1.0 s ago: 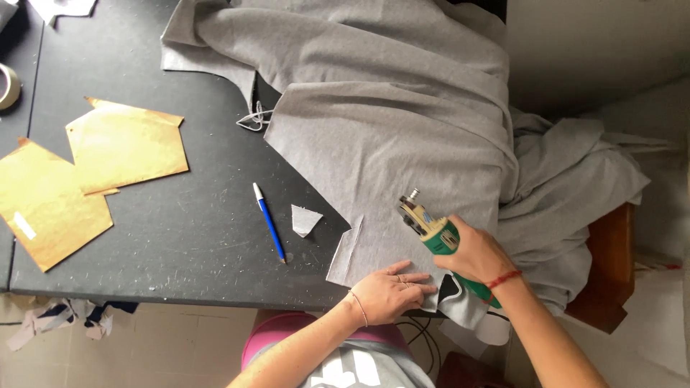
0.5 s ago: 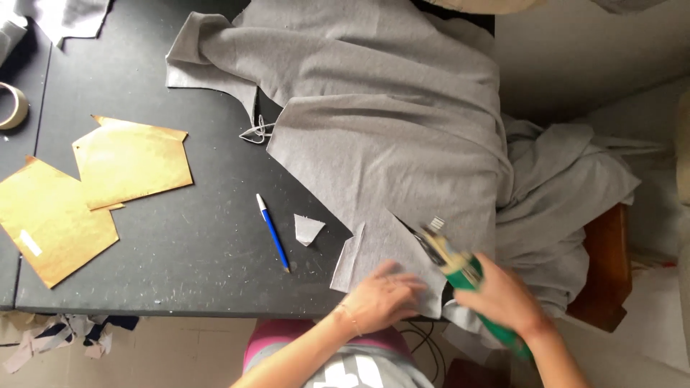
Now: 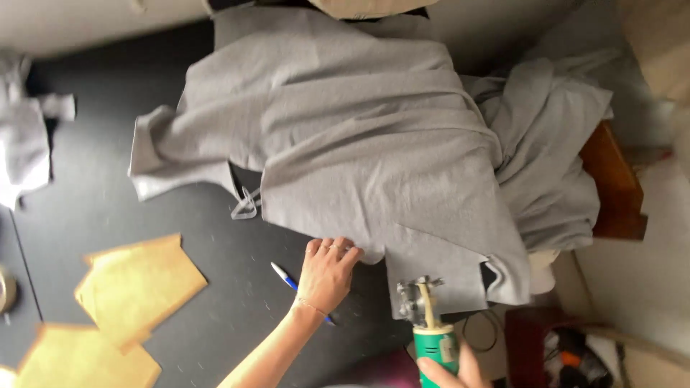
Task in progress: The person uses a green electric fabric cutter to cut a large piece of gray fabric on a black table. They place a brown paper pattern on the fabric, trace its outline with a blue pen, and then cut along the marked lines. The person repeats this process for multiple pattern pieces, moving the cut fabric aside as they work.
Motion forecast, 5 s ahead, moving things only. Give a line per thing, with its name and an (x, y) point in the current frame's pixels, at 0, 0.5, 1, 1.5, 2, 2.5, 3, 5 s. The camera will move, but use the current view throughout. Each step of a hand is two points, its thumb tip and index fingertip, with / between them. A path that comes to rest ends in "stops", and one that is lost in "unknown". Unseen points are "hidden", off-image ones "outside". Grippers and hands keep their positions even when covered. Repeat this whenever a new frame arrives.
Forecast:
green electric fabric cutter: (433, 339) (358, 301) (358, 273) (375, 264) (401, 282) (419, 289) (421, 271) hidden
cut gray fabric pocket piece: (437, 269) (437, 269) (437, 269) (437, 269) (437, 269) (437, 269) (437, 269) outside
left hand: (344, 260)/(359, 255) (331, 219)/(346, 225) (331, 216)/(345, 225) (329, 214)/(341, 225) (327, 214)/(342, 224) (326, 216)/(341, 227) (327, 224)/(339, 233) outside
right hand: (423, 356)/(430, 320) (349, 303)/(353, 284) (348, 262)/(363, 248) (358, 247)/(377, 244) (391, 273)/(409, 274) (408, 282)/(425, 274) (407, 266)/(421, 254) unknown

